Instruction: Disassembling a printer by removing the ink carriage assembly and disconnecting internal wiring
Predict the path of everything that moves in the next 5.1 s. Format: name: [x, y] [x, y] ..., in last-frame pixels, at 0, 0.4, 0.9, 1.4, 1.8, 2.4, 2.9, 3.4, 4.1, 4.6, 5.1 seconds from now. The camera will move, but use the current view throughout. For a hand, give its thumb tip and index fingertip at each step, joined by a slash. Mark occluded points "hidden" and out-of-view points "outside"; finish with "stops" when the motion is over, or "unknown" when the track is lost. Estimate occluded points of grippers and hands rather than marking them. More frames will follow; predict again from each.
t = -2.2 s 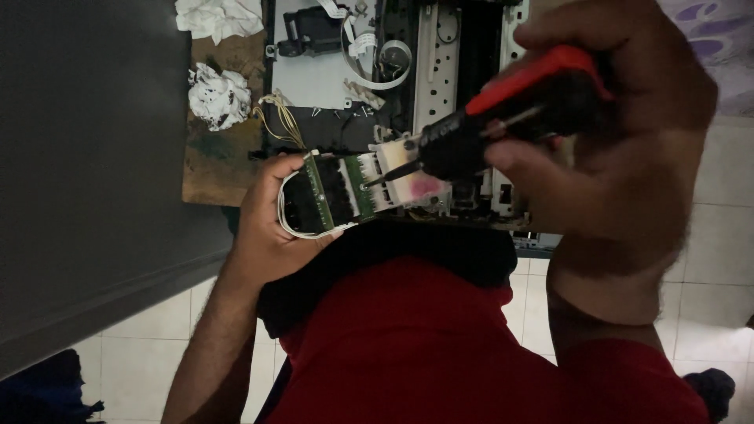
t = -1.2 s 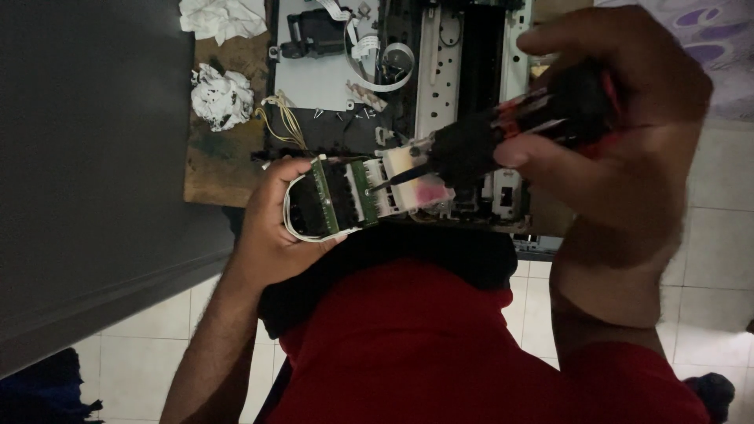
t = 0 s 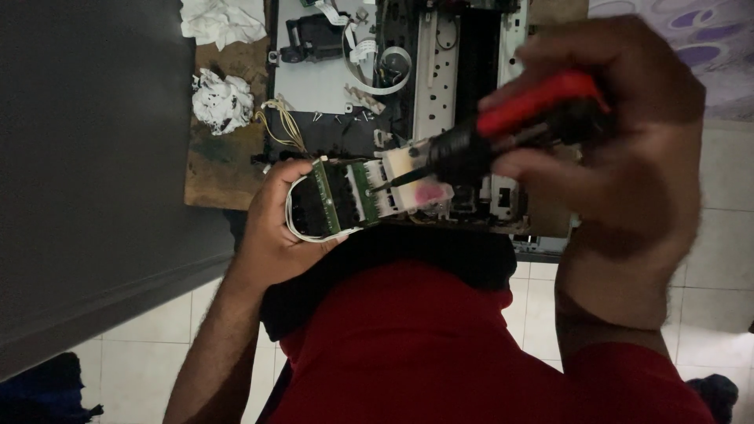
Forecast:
red and black screwdriver: [501, 132] [498, 137] [497, 137] [494, 133] [497, 138] [489, 126] [475, 120] [483, 124] [492, 129] [495, 135] [493, 135]
right hand: [483, 171]/[534, 55] [478, 198]/[532, 43] [465, 190]/[530, 30] [457, 183]/[534, 1] [453, 191]/[508, 38] [480, 150]/[512, 28] [457, 170]/[522, 31] [480, 167]/[518, 32] [445, 193]/[516, 24] [455, 178]/[512, 26] [464, 172]/[520, 15]

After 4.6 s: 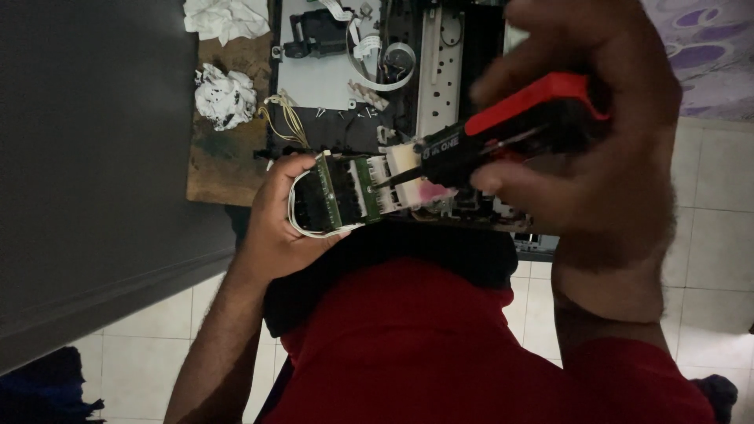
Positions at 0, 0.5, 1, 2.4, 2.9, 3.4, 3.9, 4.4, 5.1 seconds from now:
red and black screwdriver: [501, 130] [498, 130] [498, 136] [496, 150] [508, 139] [727, 174] [548, 171] [538, 157] [522, 168]
ink carriage assembly with colored tabs and white wires: [365, 188] [364, 186] [364, 187] [365, 191] [369, 188] [369, 190] [370, 192] [360, 199] [348, 224]
left hand: [345, 229]/[312, 161] [344, 228]/[311, 160] [344, 228]/[313, 161] [347, 228]/[316, 164] [350, 229]/[321, 159] [346, 231]/[318, 164] [345, 228]/[326, 169] [342, 248]/[329, 172] [340, 273]/[327, 192]
right hand: [460, 173]/[519, 20] [469, 167]/[527, 8] [493, 163]/[522, 37] [446, 185]/[532, 85] [471, 161]/[560, 67] [753, 120]/[716, 127] [535, 153]/[559, 125] [554, 151]/[586, 121] [355, 251]/[341, 175]

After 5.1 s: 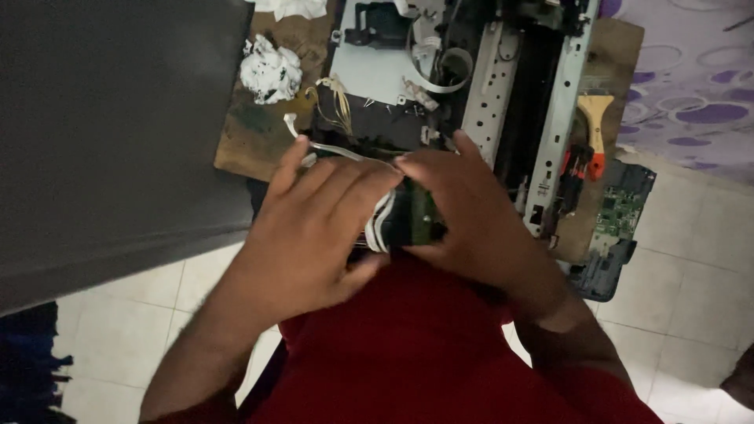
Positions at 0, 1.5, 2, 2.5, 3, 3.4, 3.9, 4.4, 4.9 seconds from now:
ink carriage assembly with colored tabs and white wires: [398, 212] [394, 233] [393, 234] [386, 229] [388, 223] [384, 222] [385, 218] [398, 192] [399, 179]
left hand: [379, 260]/[393, 176] [360, 172]/[366, 162] [337, 145]/[357, 148] [326, 130]/[347, 121] [329, 131]/[347, 110] [324, 135]/[329, 103] [330, 135]/[316, 147] [404, 248]/[349, 121] [404, 218]/[345, 120]
right hand: [395, 241]/[400, 163] [402, 255]/[420, 202] [405, 245]/[418, 211] [400, 235]/[393, 221] [404, 227]/[390, 216] [406, 229]/[398, 217] [409, 223]/[399, 208] [409, 233]/[428, 175] [437, 210]/[426, 181]

